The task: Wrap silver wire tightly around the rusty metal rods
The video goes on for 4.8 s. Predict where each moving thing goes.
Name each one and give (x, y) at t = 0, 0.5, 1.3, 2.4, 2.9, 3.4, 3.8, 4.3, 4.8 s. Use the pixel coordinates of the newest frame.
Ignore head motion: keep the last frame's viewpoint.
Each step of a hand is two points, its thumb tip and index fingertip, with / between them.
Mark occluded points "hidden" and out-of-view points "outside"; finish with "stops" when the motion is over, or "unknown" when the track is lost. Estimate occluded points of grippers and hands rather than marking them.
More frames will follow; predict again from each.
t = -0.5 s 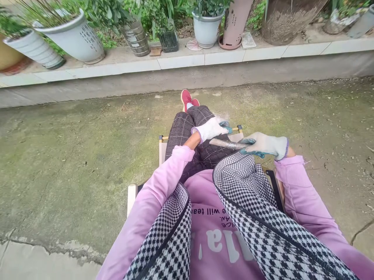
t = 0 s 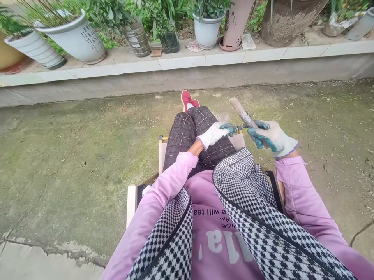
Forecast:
thick rusty rod wrapped with wire: (247, 118) (240, 131) (216, 103) (236, 109) (229, 121) (210, 80) (217, 88) (147, 79) (64, 111)
thin silver wire: (245, 119) (239, 130) (215, 101) (241, 104) (232, 121) (213, 78) (217, 96) (165, 88) (129, 83)
left hand: (235, 132)/(233, 133) (229, 134)/(234, 134) (231, 107)/(221, 108) (244, 114)/(241, 109) (231, 123)/(225, 116) (215, 80)/(214, 83) (221, 83)/(222, 88) (146, 78)/(154, 72) (55, 101)/(63, 96)
right hand: (240, 133)/(242, 132) (244, 139)/(245, 140) (222, 122)/(221, 117) (257, 117)/(262, 117) (234, 108)/(235, 110) (230, 96)/(234, 99) (235, 92)/(233, 100) (236, 118)/(243, 116) (211, 64)/(208, 63)

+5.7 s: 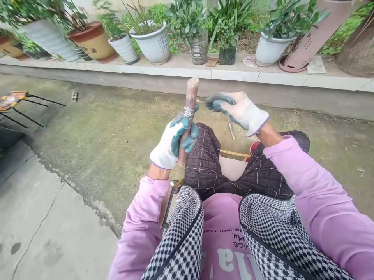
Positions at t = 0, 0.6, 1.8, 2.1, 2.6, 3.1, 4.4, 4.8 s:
thick rusty rod wrapped with wire: (188, 118) (183, 125) (194, 135) (209, 132) (220, 142) (231, 163) (220, 130) (216, 129)
thin silver wire: (191, 111) (206, 128) (214, 142) (211, 131) (225, 139) (233, 162) (223, 125) (223, 137)
left hand: (192, 111)/(195, 104) (182, 112)/(194, 109) (198, 127)/(204, 112) (217, 144)/(212, 123) (228, 148)/(226, 140) (228, 169)/(227, 165) (227, 133)/(226, 129) (220, 135)/(220, 131)
right hand: (205, 108)/(205, 111) (232, 136)/(228, 134) (232, 161)/(230, 160) (234, 153)/(232, 153) (222, 155)/(224, 156) (230, 151)/(237, 152) unknown

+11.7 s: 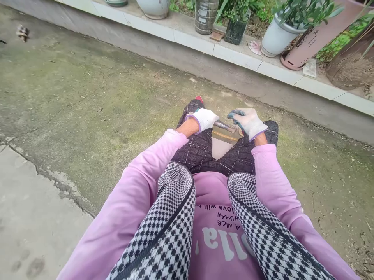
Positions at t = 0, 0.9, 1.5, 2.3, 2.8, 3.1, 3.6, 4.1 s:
thick rusty rod wrapped with wire: (220, 124) (223, 121) (223, 126) (222, 125) (220, 120) (221, 119) (202, 80) (183, 86)
small rusty rod with wire: hidden hidden hidden hidden hidden hidden (244, 105) (233, 110)
thin silver wire: (224, 125) (226, 121) (225, 126) (227, 127) (221, 120) (222, 119) (204, 76) (183, 81)
left hand: (212, 123)/(213, 123) (215, 124)/(218, 124) (212, 120)/(215, 121) (213, 122)/(216, 123) (211, 117)/(212, 119) (214, 122)/(216, 122) (211, 72)/(210, 81) (175, 73)/(192, 79)

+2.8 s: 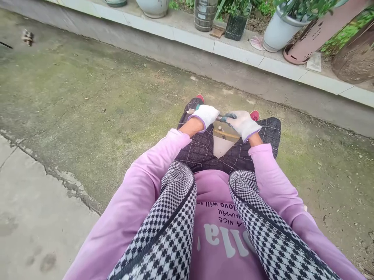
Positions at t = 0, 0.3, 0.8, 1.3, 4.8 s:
thick rusty rod wrapped with wire: (221, 118) (222, 117) (201, 78) (182, 84) (175, 53)
small rusty rod with wire: hidden hidden (236, 109) (228, 114) (240, 100)
thin silver wire: (222, 118) (223, 117) (203, 73) (183, 79) (239, 8)
left hand: (211, 115)/(212, 117) (215, 120)/(216, 120) (211, 69)/(209, 78) (174, 72)/(192, 77) (176, 42)/(190, 51)
right hand: (221, 121)/(224, 123) (222, 115)/(226, 115) (229, 110)/(232, 107) (227, 110)/(227, 110) unknown

